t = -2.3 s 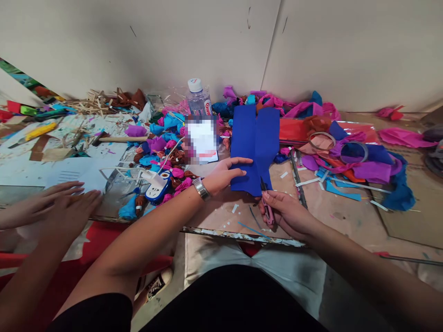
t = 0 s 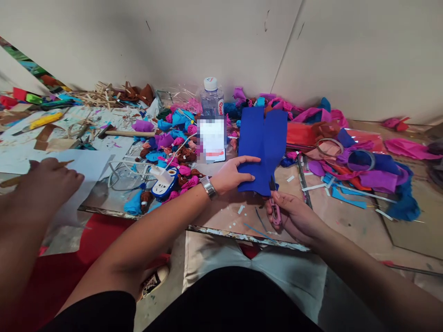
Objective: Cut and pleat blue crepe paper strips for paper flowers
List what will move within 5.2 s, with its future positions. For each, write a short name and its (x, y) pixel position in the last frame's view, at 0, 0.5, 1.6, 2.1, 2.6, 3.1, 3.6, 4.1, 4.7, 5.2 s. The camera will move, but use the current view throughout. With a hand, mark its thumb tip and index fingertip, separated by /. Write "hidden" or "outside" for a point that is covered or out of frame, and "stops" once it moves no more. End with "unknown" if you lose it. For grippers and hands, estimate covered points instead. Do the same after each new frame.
pink-handled thread snips: (274, 205) (275, 200) (276, 202) (278, 199) (279, 196) (277, 195) (278, 197) (279, 194) stops
right hand: (273, 193)/(271, 206) (272, 189)/(270, 201) (273, 189)/(273, 201) (275, 187)/(272, 198) (276, 186)/(274, 196) (275, 184)/(272, 195) (275, 185)/(272, 195) (274, 181)/(272, 194) stops

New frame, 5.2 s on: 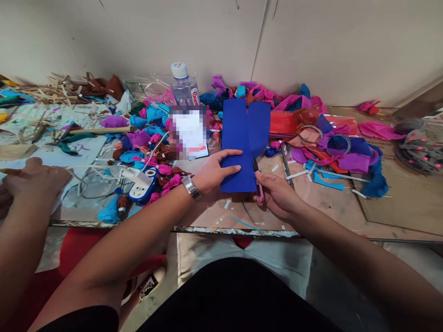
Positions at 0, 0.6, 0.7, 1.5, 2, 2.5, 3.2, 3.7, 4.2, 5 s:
blue crepe paper sheet: (244, 145) (242, 147) (242, 147) (242, 148) (242, 149) (239, 147) (241, 149) (241, 152) stops
left hand: (243, 168)/(242, 153) (244, 169)/(244, 155) (244, 168)/(244, 156) (246, 174)/(244, 151) (246, 169)/(244, 155) (245, 173)/(244, 153) (246, 169)/(244, 155) (245, 168)/(244, 158) (245, 168)/(246, 163) (245, 168)/(246, 163)
right hand: (255, 172)/(256, 183) (258, 170)/(257, 186) (259, 170)/(258, 188) (261, 172)/(260, 185) (260, 170)/(258, 183) (262, 173)/(259, 180) (259, 165)/(260, 171) (261, 168)/(261, 178) (261, 163)/(261, 177) (258, 168)/(262, 176)

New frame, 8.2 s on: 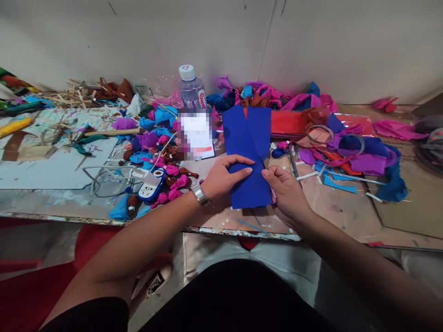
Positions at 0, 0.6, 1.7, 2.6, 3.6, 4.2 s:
blue crepe paper sheet: (248, 156) (248, 156) (249, 157) (249, 157) (251, 162) (251, 164)
left hand: (252, 170)/(253, 164) (252, 170)/(253, 164) (254, 171)/(255, 167) (255, 172)/(255, 168) (250, 169)/(248, 152) (252, 172)/(251, 155)

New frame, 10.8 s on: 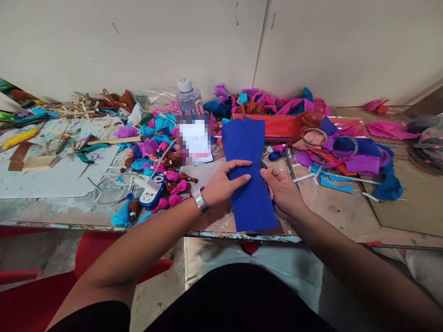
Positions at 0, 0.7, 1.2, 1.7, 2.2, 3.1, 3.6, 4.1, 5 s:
blue crepe paper sheet: (248, 173) (249, 174) (248, 172) (249, 187) (250, 190) (248, 185) stops
pink-handled thread snips: (267, 180) (265, 181) (266, 181) (269, 196) (275, 202) (272, 196) (271, 191) (272, 192) (269, 189)
left hand: (252, 176)/(252, 165) (251, 176)/(252, 164) (246, 168)/(245, 155) (249, 171)/(248, 163) (250, 174)/(249, 166) (250, 174)/(248, 165) (249, 174)/(248, 164) (249, 175)/(248, 164) (247, 176)/(244, 157)
right hand: (261, 168)/(269, 181) (260, 169)/(267, 180) (261, 170)/(267, 183) (266, 184)/(268, 195) (275, 200)/(280, 205) (271, 191)/(275, 195) (269, 186)/(270, 192) (271, 187)/(273, 194) (266, 187)/(267, 182)

